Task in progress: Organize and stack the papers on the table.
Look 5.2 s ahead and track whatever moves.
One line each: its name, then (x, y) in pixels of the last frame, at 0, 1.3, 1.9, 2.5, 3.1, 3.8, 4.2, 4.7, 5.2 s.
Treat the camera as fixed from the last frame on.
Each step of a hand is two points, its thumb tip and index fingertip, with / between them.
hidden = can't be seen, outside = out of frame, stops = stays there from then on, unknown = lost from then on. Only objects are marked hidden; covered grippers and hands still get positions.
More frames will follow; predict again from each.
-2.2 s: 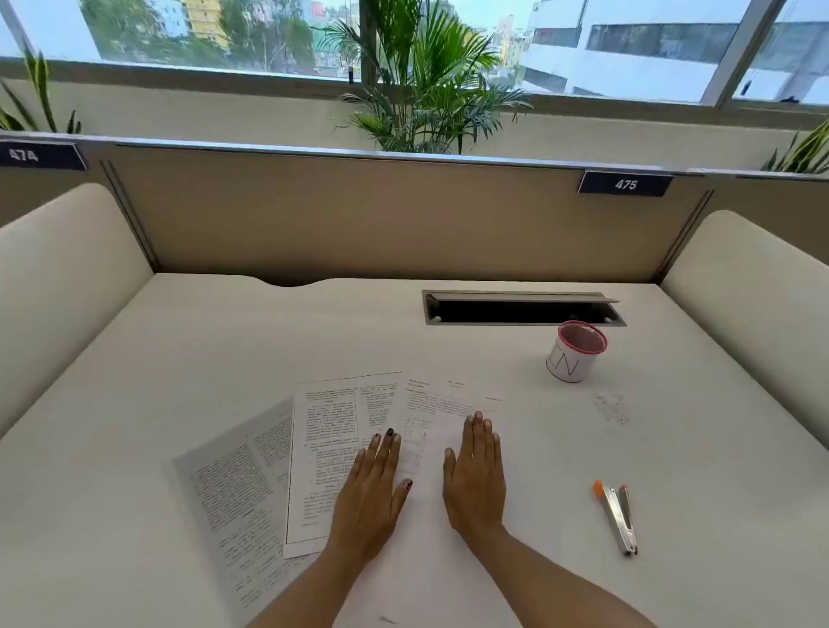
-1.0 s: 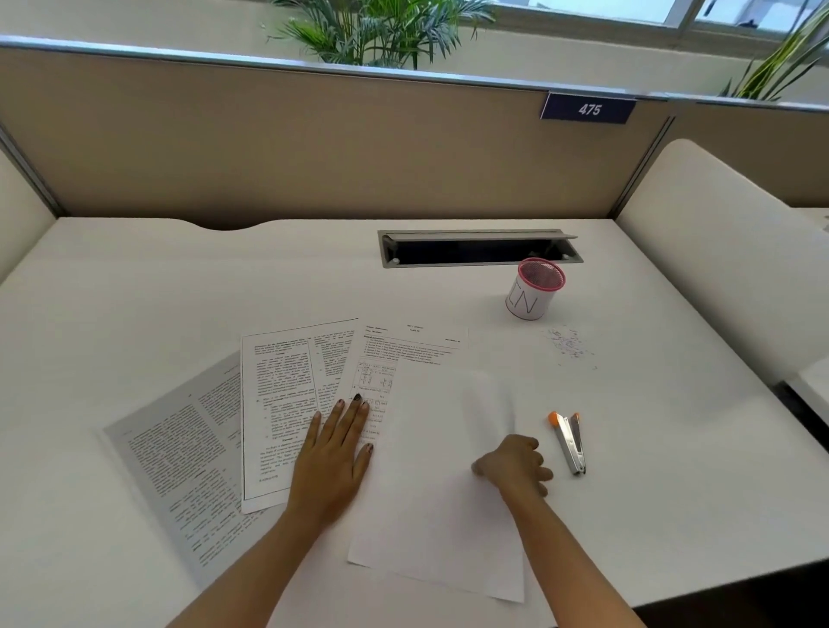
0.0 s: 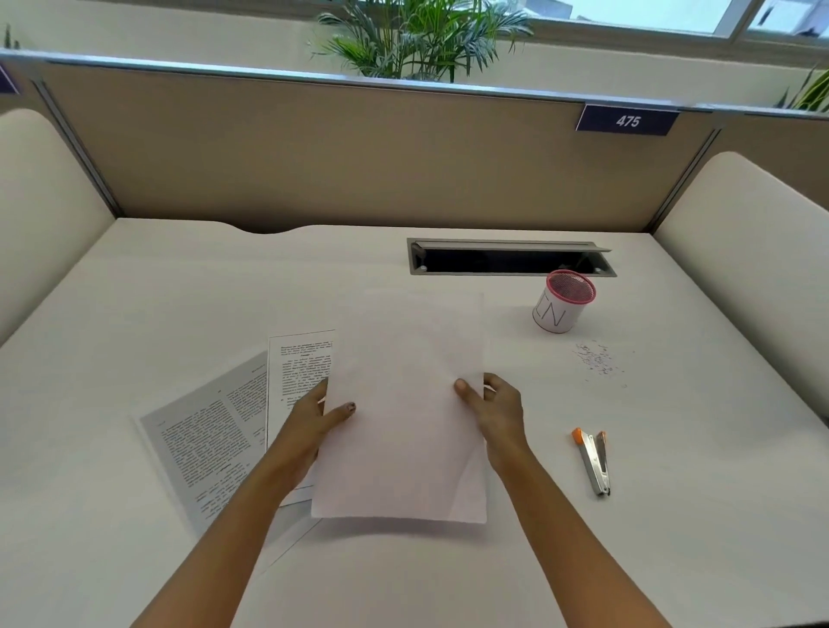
blank white sheet: (403, 409) (334, 419) (269, 359) hidden hidden hidden hidden hidden hidden
printed math exam sheet: hidden (450, 375) (372, 375) (364, 374) (373, 364) (362, 352) (340, 388) (336, 409) (354, 375)
left hand: (355, 404)/(352, 376) (285, 432)/(281, 406) (302, 418)/(299, 396) (293, 394)/(306, 376) (297, 364)/(297, 358) (303, 392)/(303, 390) (292, 389)/(295, 393) (294, 401)/(278, 403) (307, 380)/(300, 373)
right hand: (454, 381)/(460, 378) (507, 362)/(509, 362) (447, 351)/(448, 347) (419, 381)/(432, 361) (426, 367)/(444, 359) (425, 377)/(428, 374) (401, 381)/(406, 375) (389, 404)/(398, 390) (419, 389)/(416, 372)

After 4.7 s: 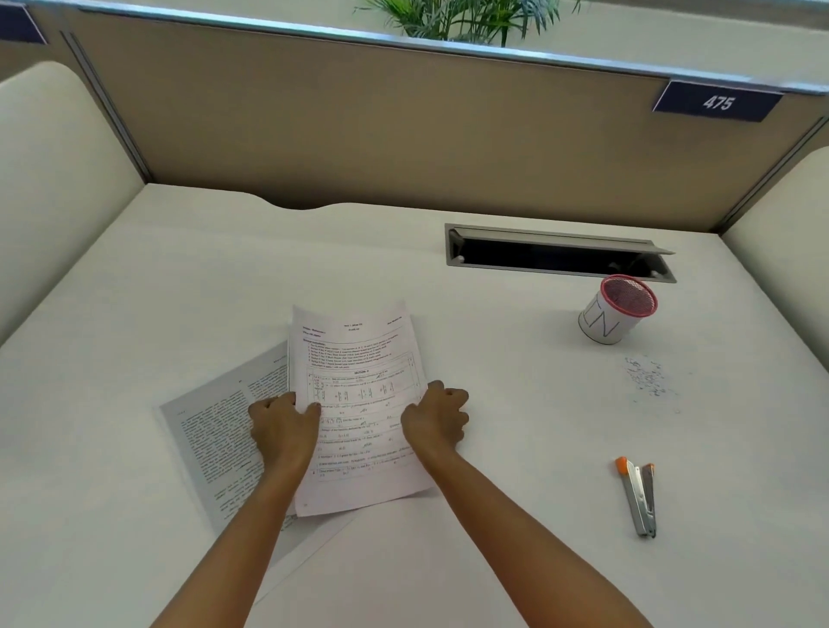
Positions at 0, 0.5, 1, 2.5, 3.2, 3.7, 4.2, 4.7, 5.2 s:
printed math exam sheet: (360, 408) (383, 378) (415, 357) (405, 346) (320, 330) (292, 337) (303, 347) (315, 379) hidden
grey two-column printed sheet: (231, 447) (231, 447) (231, 447) (231, 447) (261, 531) (382, 463) (420, 436) (480, 328) (354, 399)
left hand: (318, 400)/(301, 399) (333, 384)/(326, 375) (345, 347)/(312, 334) (365, 375)/(359, 352) (288, 371)/(278, 350) (264, 379)/(255, 358) (273, 388)/(266, 370) (283, 407)/(277, 389) (314, 403)/(321, 394)
right hand: (418, 412)/(428, 396) (453, 401)/(451, 382) (472, 371)/(509, 358) (487, 398)/(489, 384) (319, 495)/(331, 436) (430, 452)/(451, 412) (473, 437)/(493, 434) (559, 351)/(567, 351) (461, 386)/(460, 388)

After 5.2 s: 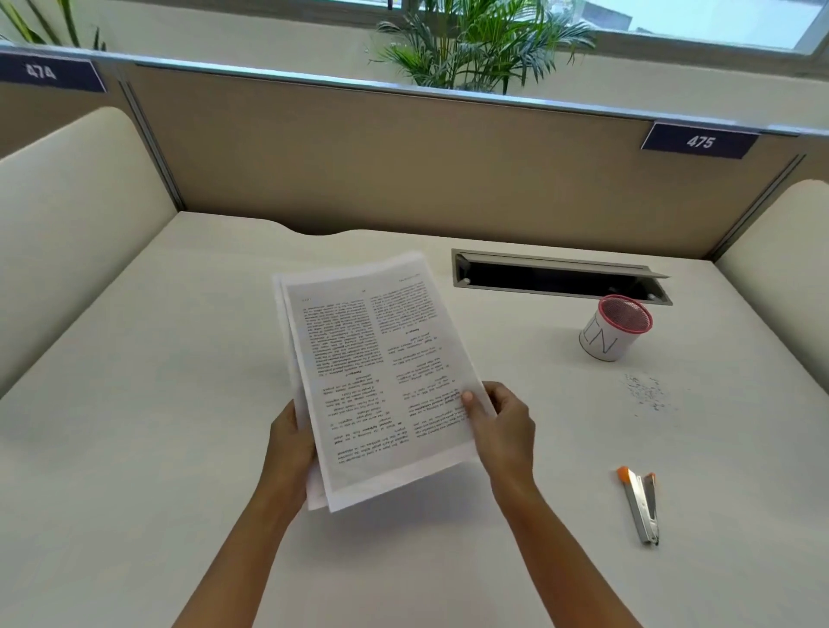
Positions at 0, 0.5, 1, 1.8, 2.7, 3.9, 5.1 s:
grey two-column printed sheet: (380, 378) (391, 380) (409, 380) (415, 379) (412, 354) (423, 393) (384, 344)
left hand: (333, 403)/(340, 395) (310, 380)/(333, 362) (327, 365)/(334, 359) (342, 414)/(351, 397) (336, 394)/(320, 380) (315, 382)/(321, 390) (403, 403)/(383, 363)
right hand: (468, 389)/(467, 392) (452, 413)/(466, 387) (457, 397)/(472, 377) (460, 425)/(458, 415) (482, 413)/(483, 399) (514, 415)/(510, 402) (451, 429)/(451, 405)

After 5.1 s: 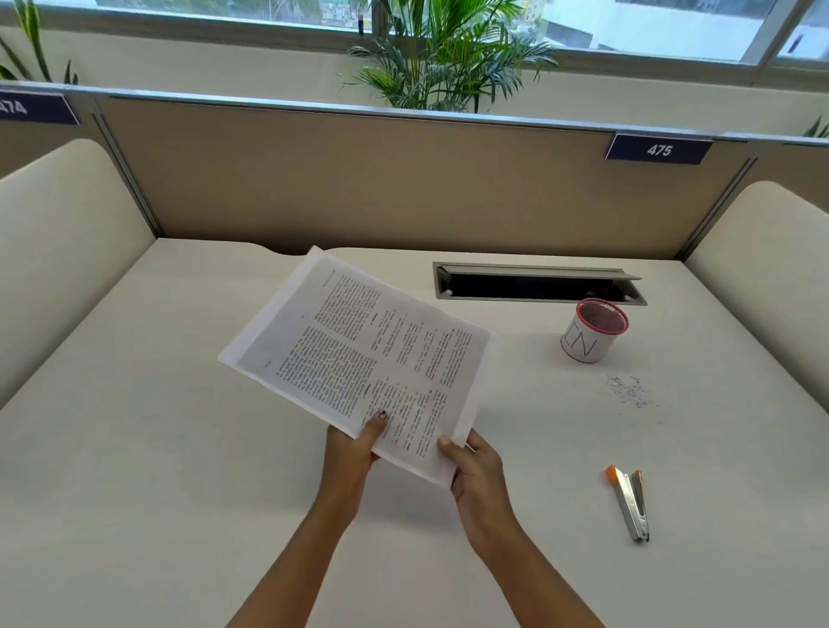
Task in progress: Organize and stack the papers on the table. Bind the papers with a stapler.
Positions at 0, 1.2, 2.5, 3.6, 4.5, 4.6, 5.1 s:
grey two-column printed sheet: (367, 360) (404, 374) (401, 353) (309, 338) (306, 333) (305, 334) (305, 344)
metal stapler with orange tip: (630, 504) (630, 504) (598, 478) (451, 457) (460, 456) (461, 455) (467, 451)
left hand: (389, 417)/(368, 378) (406, 435)/(394, 394) (416, 414)/(392, 374) (372, 391)/(328, 371) (375, 389)/(330, 369) (375, 389)/(329, 372) (376, 394)/(334, 375)
right hand: (439, 440)/(437, 416) (536, 390)/(538, 373) (590, 474)/(600, 464) (453, 428)/(429, 428) (463, 426)/(445, 418) (460, 425)/(445, 418) (462, 425)/(452, 418)

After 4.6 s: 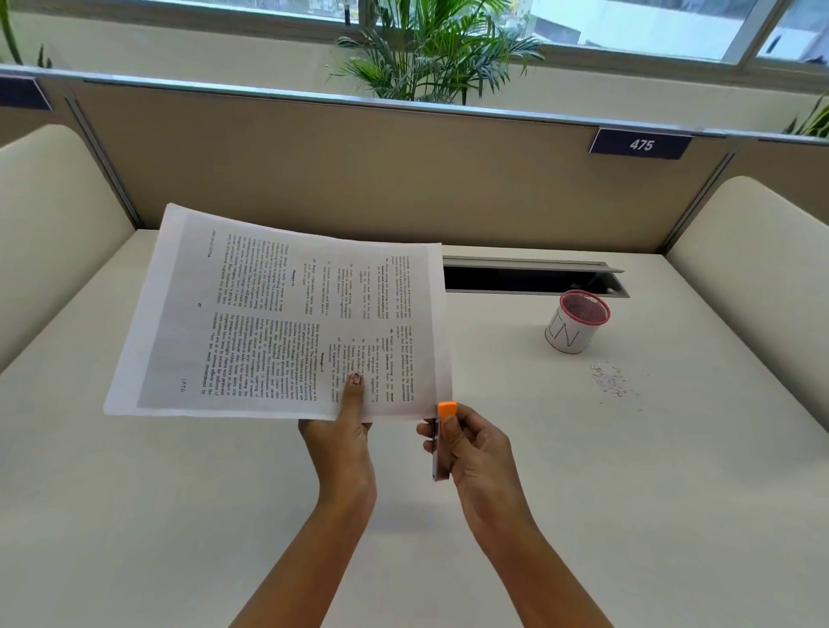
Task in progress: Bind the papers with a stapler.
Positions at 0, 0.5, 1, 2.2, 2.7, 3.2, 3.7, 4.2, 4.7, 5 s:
printed sheet with border: hidden hidden hidden hidden hidden hidden hidden (430, 412) (416, 401) (400, 415)
grey two-column printed sheet: (288, 322) (287, 332) (283, 330) (271, 319) (280, 320) (307, 328) (362, 349) hidden hidden hidden
metal stapler with orange tip: (443, 440) (449, 437) (445, 442) (510, 436) (532, 469) (525, 463) hidden hidden hidden hidden
left hand: (358, 377)/(312, 360) (360, 382)/(316, 363) (356, 378)/(312, 361) (344, 367)/(300, 348) (353, 370)/(311, 350) (369, 377)/(336, 350) (385, 387)/(368, 353) (427, 357)/(406, 313) (418, 337)/(403, 345) (408, 338)/(402, 345)
right hand: (443, 412)/(428, 406) (445, 412)/(435, 405) (444, 410)/(425, 407) (498, 430)/(504, 420) (525, 468)/(542, 458) (498, 442)/(508, 409) (472, 388)/(461, 389) (445, 371)/(444, 366) (455, 354)/(449, 349) (459, 342)/(438, 349)

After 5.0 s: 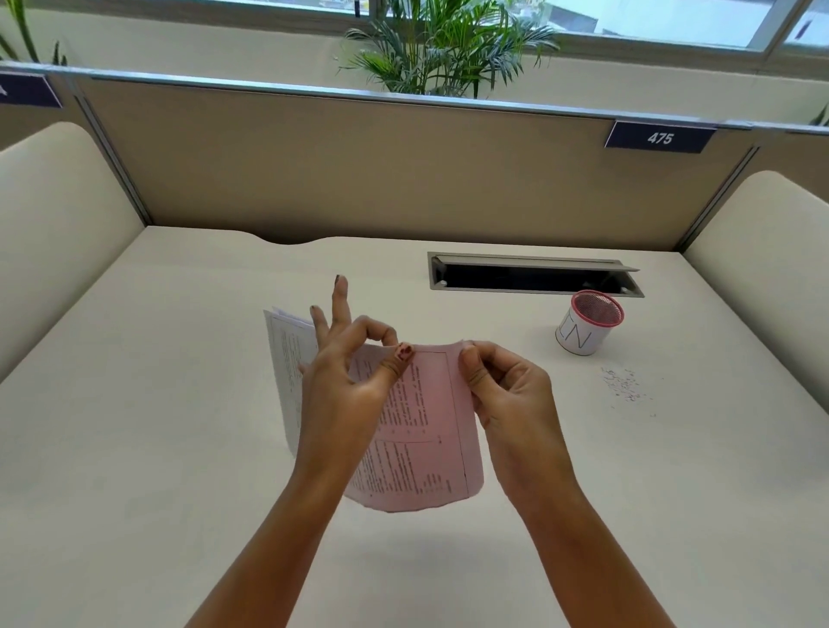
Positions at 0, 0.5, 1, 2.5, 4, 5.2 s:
printed sheet with border: (402, 425) (396, 435) (404, 441) (403, 456) (333, 370) (294, 441)
left hand: (411, 345)/(404, 352) (426, 343)/(418, 342) (440, 341)/(432, 345) (429, 343)/(430, 342) (403, 317)/(448, 353) (408, 348)/(413, 362)
right hand: (464, 350)/(442, 356) (454, 340)/(425, 349) (459, 328)/(434, 346) (454, 342)/(423, 350) (478, 344)/(467, 338) (514, 466)/(553, 456)

